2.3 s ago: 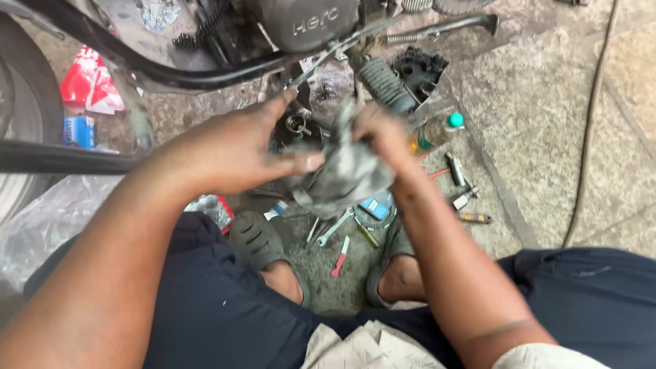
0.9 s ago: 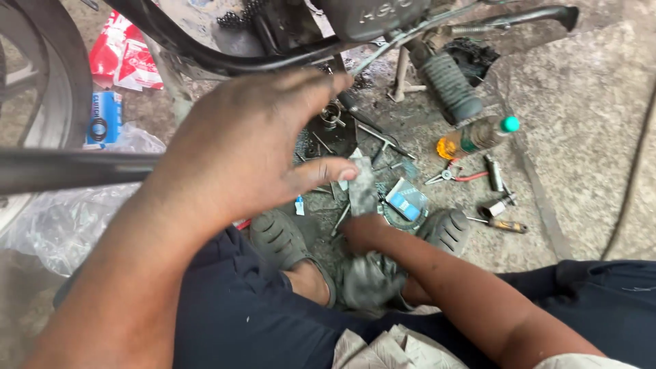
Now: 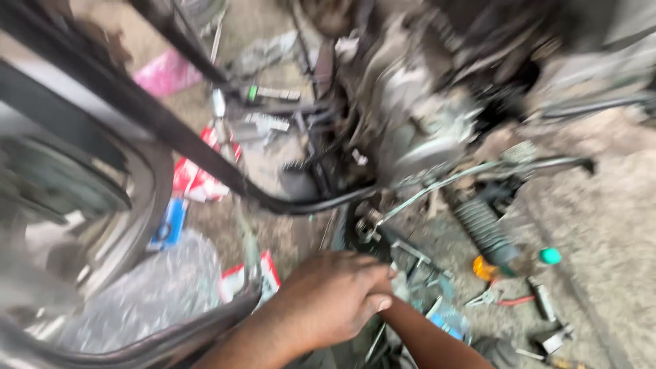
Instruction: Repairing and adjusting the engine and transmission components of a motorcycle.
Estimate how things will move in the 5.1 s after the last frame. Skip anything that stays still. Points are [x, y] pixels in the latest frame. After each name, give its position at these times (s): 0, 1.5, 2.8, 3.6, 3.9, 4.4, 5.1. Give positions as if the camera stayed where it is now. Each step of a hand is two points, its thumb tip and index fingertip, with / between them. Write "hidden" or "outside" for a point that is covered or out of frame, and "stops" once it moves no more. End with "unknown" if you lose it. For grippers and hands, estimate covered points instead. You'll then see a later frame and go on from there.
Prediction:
left hand: [387, 303]/[388, 283] [406, 283]/[388, 255] [351, 263]/[342, 254] [349, 256]/[342, 254] [356, 231]/[358, 218] [339, 148]/[357, 157] [366, 159]/[383, 173]
right hand: [352, 270]/[343, 256] [477, 137]/[483, 128] [353, 256]/[355, 250] [350, 261]/[357, 253] [352, 292]/[351, 297] [541, 353]/[527, 354] [567, 279]/[543, 260]

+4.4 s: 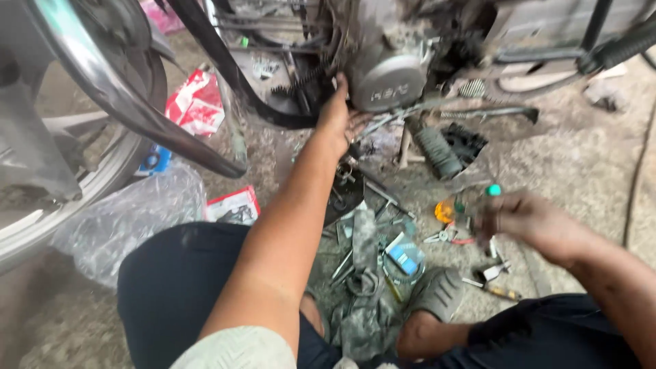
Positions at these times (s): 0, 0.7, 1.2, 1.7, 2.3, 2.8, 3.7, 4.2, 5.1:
left hand: [338, 74]/[354, 93] [361, 85]/[375, 104] [433, 73]/[403, 51] [282, 85]/[234, 90] [275, 84]/[246, 92] [254, 67]/[212, 97] [238, 68]/[203, 98] [234, 73]/[223, 94] [214, 69]/[209, 57]
right hand: [485, 228]/[475, 231] [510, 172]/[496, 164] [477, 67]/[475, 64] [434, 1]/outside [413, 27]/[428, 20] outside/[426, 18] [369, 82]/[378, 67] [357, 120]/[368, 123] [350, 190]/[353, 188]

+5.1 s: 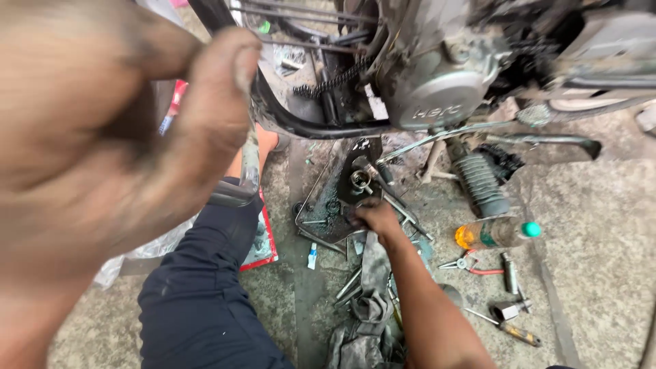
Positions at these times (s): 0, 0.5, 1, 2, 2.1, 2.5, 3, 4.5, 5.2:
long T-handle socket wrench: [404, 217] [404, 217] [404, 217] [404, 217] [404, 217] [404, 217] [404, 217] [623, 317] [541, 194]
left hand: [215, 74]/[209, 57] [184, 69]/[169, 73] [188, 84]/[153, 65] [155, 93]/[177, 101] [161, 96]/[179, 100] [143, 105]/[150, 98] [271, 105]/[259, 90] [489, 318]/[464, 314] [563, 191]/[576, 194]
right hand: [354, 212]/[357, 209] [398, 166]/[399, 155] [381, 160]/[385, 150] [394, 162]/[397, 156] [391, 159]/[402, 152] [388, 152]/[400, 156] [367, 265]/[367, 259] outside [586, 300]/[602, 248]

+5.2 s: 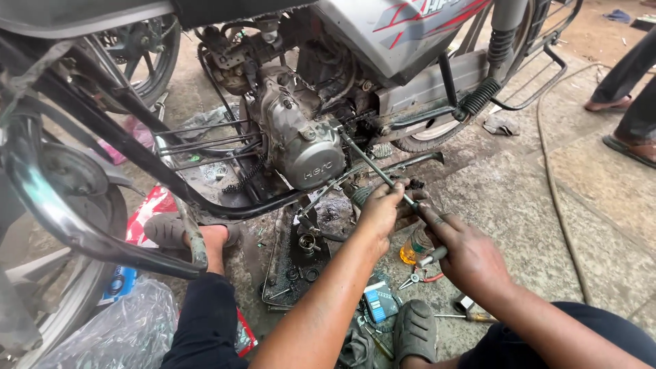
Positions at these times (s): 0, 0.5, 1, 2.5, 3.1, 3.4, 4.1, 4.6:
left hand: [399, 184]/[410, 182] [412, 195]/[426, 198] [429, 208]/[428, 205] [421, 200]/[425, 201] [418, 198]/[421, 202] [417, 198]/[416, 202] [420, 192]/[408, 196] [411, 187]/[413, 192]
right hand: [432, 240]/[422, 206] [448, 210]/[428, 199] [518, 298]/[490, 345] [483, 311]/[451, 349] [484, 311]/[451, 350] [484, 310]/[452, 349] [449, 257]/[466, 235] [472, 244]/[457, 254]

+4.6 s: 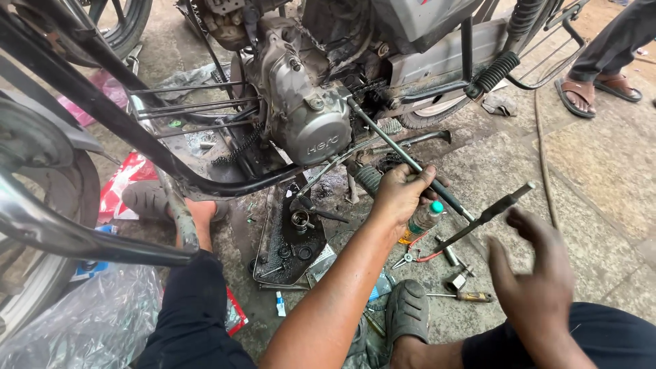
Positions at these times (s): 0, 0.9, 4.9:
long T-handle socket wrench: [420, 170] [416, 170] [372, 233]
left hand: [433, 169]/[434, 175] [421, 165]/[431, 173] [377, 223]/[380, 226]
right hand: [494, 234]/[476, 244] [501, 217]/[521, 200] [420, 313]/[430, 294]

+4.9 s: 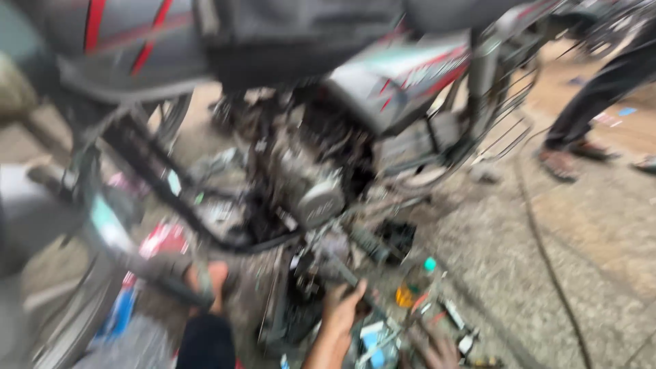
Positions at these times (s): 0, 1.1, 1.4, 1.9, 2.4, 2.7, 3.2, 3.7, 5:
long T-handle socket wrench: [359, 290] [358, 297] [356, 290] [358, 290] [360, 290] [365, 294] [357, 289] [347, 295] [344, 289]
left hand: [363, 282]/[366, 284] [342, 268]/[352, 273] [342, 263]/[354, 269] [342, 261]/[352, 268] [271, 194]/[274, 197] [275, 197]/[284, 198] [293, 200]/[313, 212] [339, 298]/[349, 305] [347, 286]/[353, 287]
right hand: [405, 364]/[413, 345] [378, 338]/[378, 312] [385, 314]/[386, 311] [412, 351]/[400, 313] [383, 322]/[386, 302] [389, 335]/[389, 311] [376, 326]/[378, 306] [375, 314]/[353, 311] [413, 361]/[416, 344]

